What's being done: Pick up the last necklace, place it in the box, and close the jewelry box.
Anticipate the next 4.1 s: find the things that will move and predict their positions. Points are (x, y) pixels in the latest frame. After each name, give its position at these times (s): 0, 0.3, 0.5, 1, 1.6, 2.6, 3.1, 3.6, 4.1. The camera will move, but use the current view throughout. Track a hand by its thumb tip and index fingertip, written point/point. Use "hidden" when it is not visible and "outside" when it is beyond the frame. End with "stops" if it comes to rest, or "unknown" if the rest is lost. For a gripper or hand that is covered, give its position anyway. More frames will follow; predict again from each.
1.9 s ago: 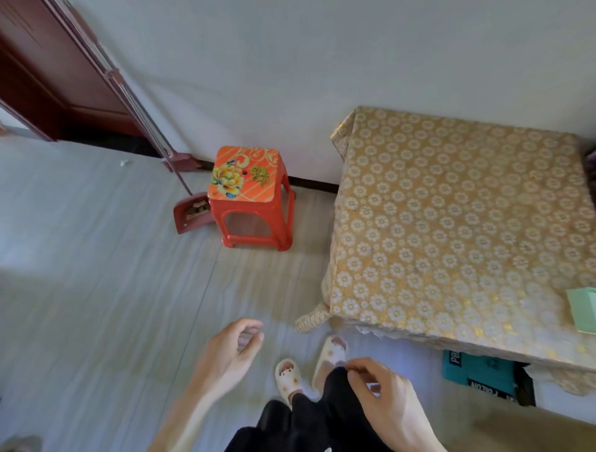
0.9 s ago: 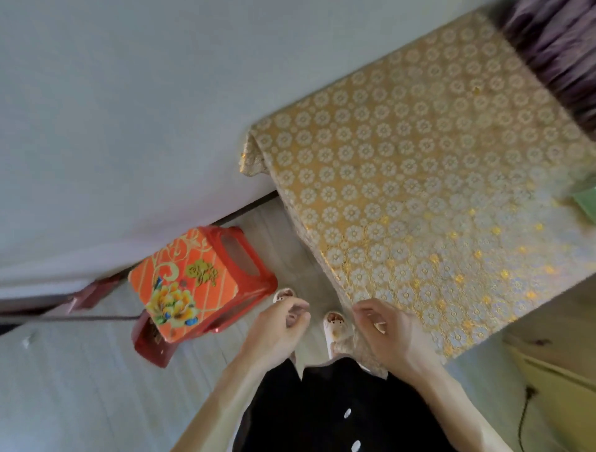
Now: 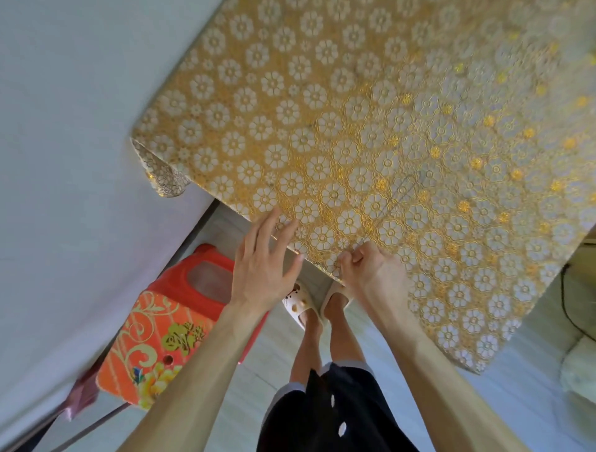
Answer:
thin silver necklace: (395, 201) (391, 204) (388, 206) (379, 234) hidden (400, 359) outside outside outside
left hand: (300, 253)/(291, 221) (301, 255)/(291, 224) (301, 255)/(291, 222) (302, 254)/(291, 222) (326, 258)/(322, 221) (331, 329)/(327, 360) outside outside outside
right hand: (350, 249)/(358, 261) (353, 245)/(362, 255) (353, 244)/(356, 252) (367, 256)/(366, 263) (374, 281)/(371, 277) (461, 355)/(466, 380) outside outside outside

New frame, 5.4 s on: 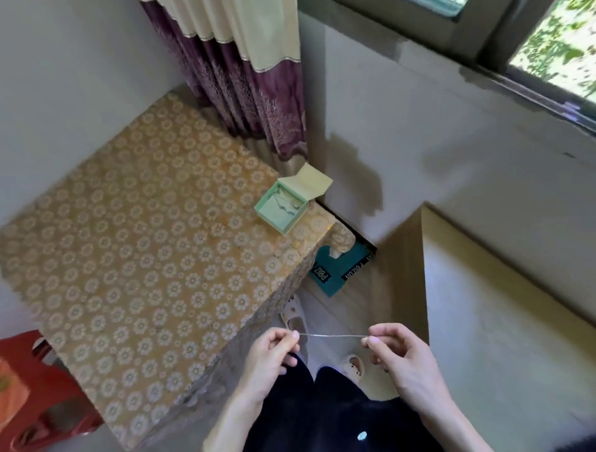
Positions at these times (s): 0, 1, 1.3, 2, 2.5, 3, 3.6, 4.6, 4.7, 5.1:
thin silver necklace: (332, 336) (273, 209) (275, 207) (275, 211) (272, 210) (274, 217) stops
left hand: (295, 332)/(298, 342) (265, 199)/(261, 198) (264, 198)/(265, 200) (264, 202)/(261, 200) (263, 199)/(262, 196) (269, 203)/(264, 195) (269, 204)/(265, 194) (288, 219)/(259, 193) (294, 222)/(257, 194) (293, 223)/(257, 193)
right hand: (367, 343)/(368, 339) (284, 214)/(282, 213) (288, 207)/(284, 205) (284, 218)/(283, 216) (277, 213)/(276, 212) (280, 216)/(281, 217) (281, 220)/(281, 217) (305, 193)/(305, 192) (314, 189)/(317, 188) (317, 188)/(320, 189)

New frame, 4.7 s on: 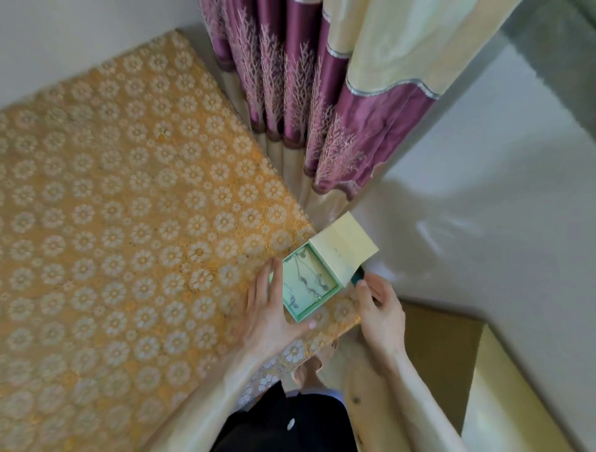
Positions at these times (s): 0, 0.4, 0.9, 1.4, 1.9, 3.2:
green jewelry box with hinged lid: (308, 281) (306, 277) (313, 282) (293, 299) (282, 298) (304, 282)
left hand: (319, 322)/(274, 255) (316, 317)/(274, 254) (319, 320)/(274, 255) (272, 301)/(246, 282) (258, 309)/(233, 294) (309, 302)/(293, 263)
right hand: (362, 281)/(364, 272) (357, 258)/(357, 255) (394, 258)/(386, 256) (300, 339)/(302, 314) (299, 309)/(320, 273) (326, 306)/(331, 272)

